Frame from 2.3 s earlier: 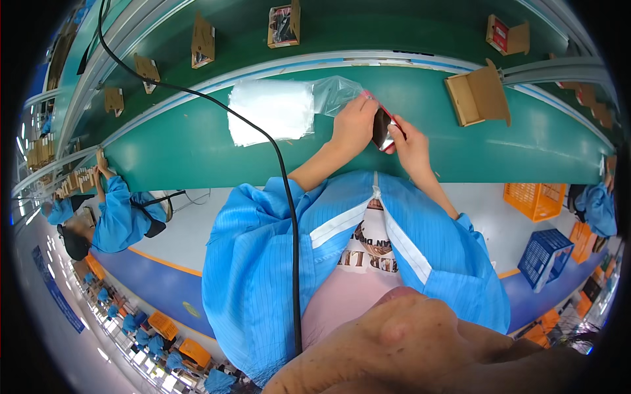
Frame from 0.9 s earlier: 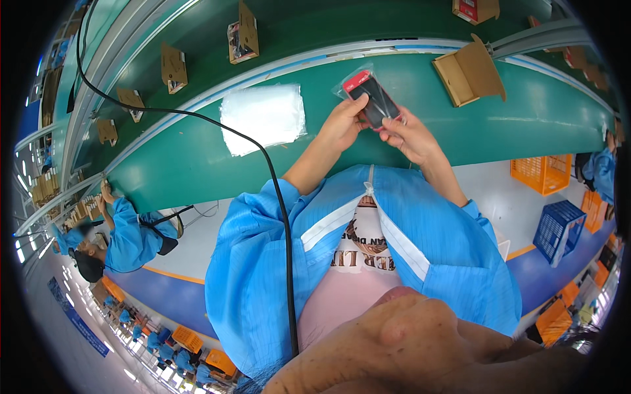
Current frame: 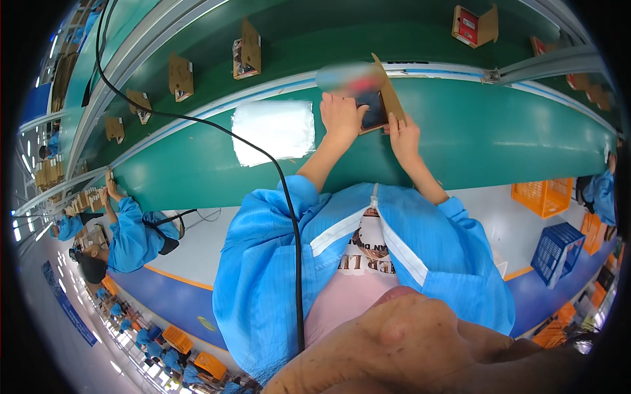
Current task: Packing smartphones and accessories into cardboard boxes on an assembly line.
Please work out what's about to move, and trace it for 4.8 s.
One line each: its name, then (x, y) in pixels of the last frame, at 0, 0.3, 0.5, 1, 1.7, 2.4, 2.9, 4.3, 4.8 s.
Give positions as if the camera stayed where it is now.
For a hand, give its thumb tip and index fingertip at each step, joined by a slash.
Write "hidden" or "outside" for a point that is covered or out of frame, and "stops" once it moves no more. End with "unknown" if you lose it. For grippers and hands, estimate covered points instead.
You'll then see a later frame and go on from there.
red smartphone: (369, 104) (352, 102) (323, 64) (262, 49) stops
red smartphone: (466, 27) (466, 27) (466, 27) (452, 22) (400, 104) (399, 107) (408, 118) (379, 135) (381, 133)
brown cardboard box: (379, 100) (365, 95) (357, 62) (263, 38) stops
brown cardboard box: (475, 27) (475, 27) (475, 27) (460, 22) (425, 87) (474, 107) stops
clear plastic bag: (367, 101) (351, 100) (323, 64) (262, 49) stops
clear plastic bag: hidden hidden hidden hidden hidden (341, 116) (341, 113) (336, 93) (375, 131)
left hand: (365, 111)/(351, 100) (360, 111)/(359, 93) (345, 99)/(337, 86) (354, 110)/(347, 93) (349, 109)/(342, 94) (372, 147)/(367, 124) (354, 130)/(352, 129) (354, 129)/(355, 125) (398, 173)/(403, 167)
right hand: (391, 115)/(391, 119) (387, 111)/(386, 118) (389, 77)/(390, 89) (462, 36)/(478, 45) (447, 115)/(449, 98) (394, 105)/(397, 73) (402, 105)/(423, 88) (396, 139)/(391, 147) (396, 130)/(379, 135)

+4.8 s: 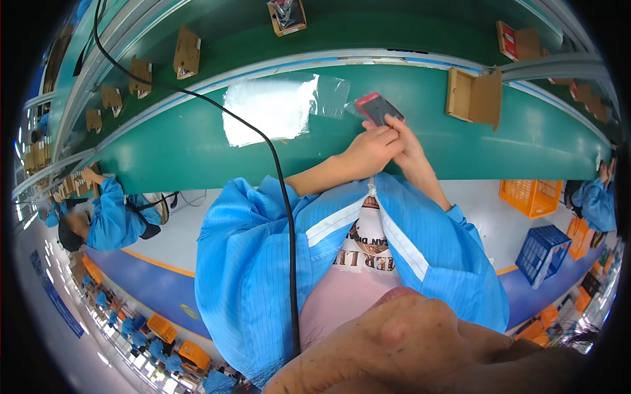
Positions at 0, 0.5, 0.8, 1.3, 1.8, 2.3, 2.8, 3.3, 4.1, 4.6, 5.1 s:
red smartphone: (380, 111) (355, 91) (355, 60) (380, 87) (378, 95) (378, 53) (341, 15) stops
red smartphone: (508, 40) (508, 40) (508, 40) (508, 40) (508, 40) (508, 40) (508, 40) (508, 40) (508, 40) (406, 98) (364, 114)
brown cardboard box: (473, 97) (473, 97) (472, 93) (387, 90) (384, 93) (385, 52) (345, 16) stops
brown cardboard box: (518, 42) (518, 42) (518, 42) (518, 42) (518, 42) (518, 42) (489, 28) (450, 33) (467, 93) stops
clear plastic bag: (375, 109) (363, 99) (357, 64) (379, 87) (377, 94) (378, 53) (341, 15) stops
left hand: (396, 152)/(402, 146) (348, 90)/(350, 88) (357, 71)/(356, 66) (376, 92)/(370, 79) (376, 108)/(377, 83) (351, 94)/(347, 86) (350, 98)/(347, 95) (353, 96)/(350, 94) (340, 99)/(335, 94) (352, 110)/(349, 107) (335, 97)/(335, 97)
right hand: (395, 111)/(377, 115) (416, 132)/(411, 134) (481, 108)/(488, 112) (401, 109)/(402, 107) (396, 110)/(396, 105) (400, 62)/(403, 69) (477, 40)/(498, 55) (468, 65)/(471, 52) (437, 128)/(443, 136) (406, 88)/(416, 81) (377, 128)/(384, 122)

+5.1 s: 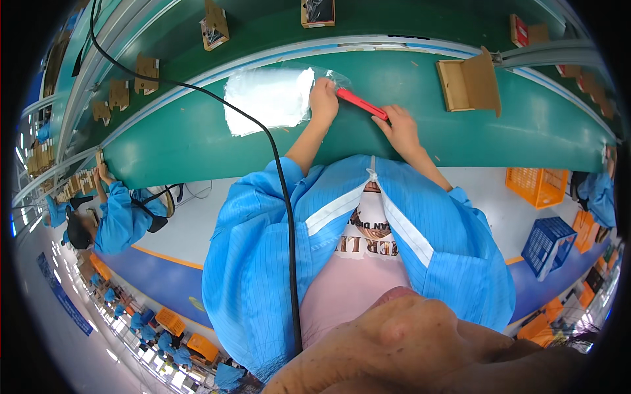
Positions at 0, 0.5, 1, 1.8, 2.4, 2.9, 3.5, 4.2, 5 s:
red smartphone: (362, 103) (372, 102) (377, 104) (361, 51) (372, 72) (373, 49) (269, 22) stops
brown cardboard box: (469, 84) (469, 84) (469, 84) (469, 84) (378, 70) (383, 49) (272, 22) stops
brown cardboard box: (527, 33) (527, 33) (527, 33) (527, 33) (527, 33) (527, 33) (527, 33) (426, 65) (470, 84)
clear plastic bag: (335, 82) (335, 73) (372, 104) (360, 55) (371, 73) (373, 50) (269, 22) stops
left hand: (333, 86)/(333, 86) (359, 94)/(360, 89) (405, 144)/(413, 136) (346, 68)/(344, 62) (366, 92)/(357, 85) (357, 81)/(352, 62) (365, 81)/(362, 65) (364, 81)/(361, 64) (380, 125)/(375, 99)
right hand: (377, 118)/(384, 111) (386, 114)/(383, 120) (401, 105)/(382, 112) (493, 117)/(501, 119) (392, 95)/(393, 94) (397, 77)/(396, 78) (483, 34)/(506, 47) (450, 86)/(449, 69) (439, 107)/(444, 110)

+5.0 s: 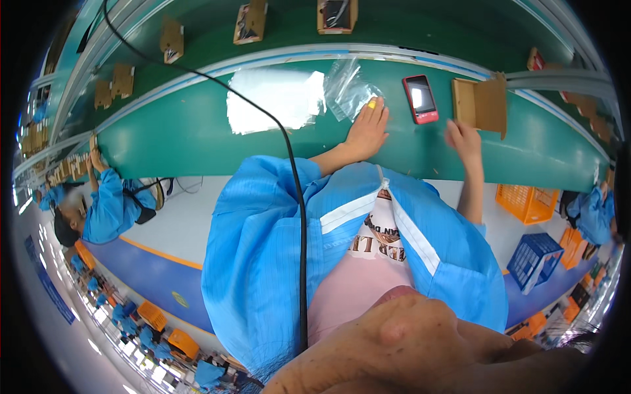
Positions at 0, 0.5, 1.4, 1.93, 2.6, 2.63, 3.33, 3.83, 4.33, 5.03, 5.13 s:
red smartphone: (420, 99) (420, 101) (396, 80) (410, 109) (381, 117) (382, 117) (382, 102) (394, 96) (415, 122) (432, 86) (429, 82)
brown cardboard box: (479, 104) (479, 104) (479, 104) (479, 104) (479, 104) (479, 104) (479, 104) (479, 104) (479, 104) (432, 91) (430, 87)
clear plastic bag: (351, 89) (354, 84) (368, 91) (363, 87) (354, 89) (357, 88) (388, 97) (403, 93) (430, 121) (436, 85) (434, 81)
left hand: (387, 136)/(386, 110) (366, 109)/(366, 108) (371, 116)/(371, 113) (368, 113)/(368, 110) (357, 102)/(358, 102) (356, 101)/(357, 101) (399, 135)/(403, 128) (375, 87)/(381, 89) (393, 110)/(399, 115) (410, 92)/(403, 72) (407, 89)/(404, 64)
right hand: (448, 126)/(452, 129) (421, 88)/(429, 81) (389, 96)/(414, 75) (411, 121)/(415, 118) (384, 134)/(392, 127) (383, 134)/(391, 127) (406, 109)/(390, 111) (401, 127)/(397, 120) (408, 125)/(413, 117) (421, 111)/(420, 112) (421, 110)/(420, 111)

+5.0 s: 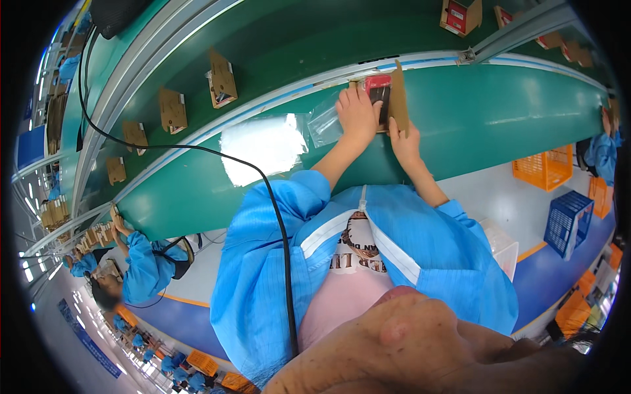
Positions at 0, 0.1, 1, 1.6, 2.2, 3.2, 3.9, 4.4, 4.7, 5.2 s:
red smartphone: (378, 99) (371, 98) (314, 38) stops
red smartphone: (456, 17) (456, 17) (456, 17) (456, 17) (456, 17) (456, 17) (399, 95) (365, 133) (361, 121) (369, 124)
brown cardboard box: (385, 101) (380, 99) (313, 37) stops
brown cardboard box: (461, 17) (461, 17) (461, 17) (461, 17) (461, 17) (461, 87) (462, 94) stops
clear plastic bag: (377, 99) (371, 98) (314, 38) stops
clear plastic bag: (323, 125) (323, 125) (328, 117) (330, 101) (341, 112) (344, 110) (342, 107) (336, 103) (354, 110) (372, 126)
left hand: (376, 104)/(361, 88) (372, 103)/(358, 80) (321, 93)/(318, 91) (352, 123)/(349, 123) (358, 133)/(350, 129) (352, 132)/(354, 123) (352, 123)/(351, 122) (347, 115)/(347, 113) (366, 140)/(370, 129) (353, 129)/(351, 125)
right hand: (392, 120)/(393, 120) (392, 120)/(392, 119) (333, 123)/(331, 114) (353, 110)/(365, 116) (415, 44)/(437, 46) (471, 110)/(471, 108) (399, 86)/(410, 79) (380, 147)/(388, 140) (393, 126)/(383, 133) (377, 138)/(378, 123)

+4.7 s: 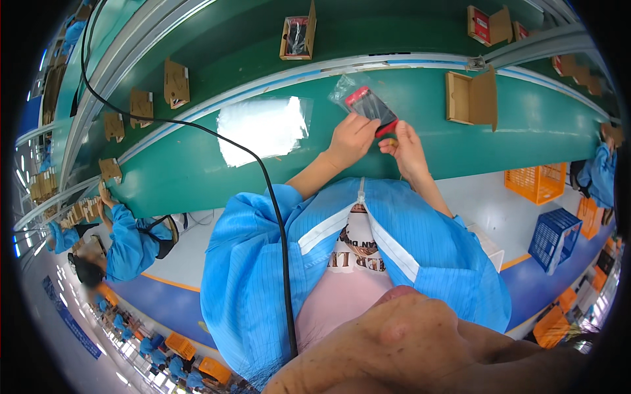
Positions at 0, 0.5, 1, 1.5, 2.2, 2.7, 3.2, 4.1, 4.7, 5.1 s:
red smartphone: (372, 110) (377, 116) (353, 78) (358, 95) (359, 103) (313, 26) stops
red smartphone: (479, 25) (479, 25) (479, 25) (479, 25) (479, 25) (479, 25) (430, 24) (395, 89) (395, 91) (367, 122)
brown cardboard box: (471, 98) (471, 98) (473, 98) (364, 94) (365, 96) (314, 27) stops
brown cardboard box: (489, 26) (489, 26) (489, 26) (489, 26) (489, 26) (489, 26) (432, 18) (466, 89) stops
clear plastic bag: (361, 100) (376, 119) (352, 81) (358, 95) (360, 103) (313, 26) stops
clear plastic bag: hidden hidden hidden hidden hidden hidden hidden (307, 113) (324, 104) (320, 101)
left hand: (373, 131)/(378, 120) (360, 118)/(357, 114) (357, 90)/(353, 81) (358, 104)/(345, 84) (356, 113)/(349, 88) (349, 103)/(345, 88) (350, 104)/(347, 90) (341, 135)/(337, 119) (343, 122)/(342, 120) (338, 113)/(338, 114)
right hand: (401, 121)/(389, 127) (382, 130)/(384, 116) (475, 115)/(482, 117) (382, 111)/(383, 110) (380, 111)/(380, 106) (404, 39)/(422, 35) (451, 45)/(454, 40) (439, 134)/(443, 145) (398, 82)/(406, 76) (379, 133)/(382, 129)

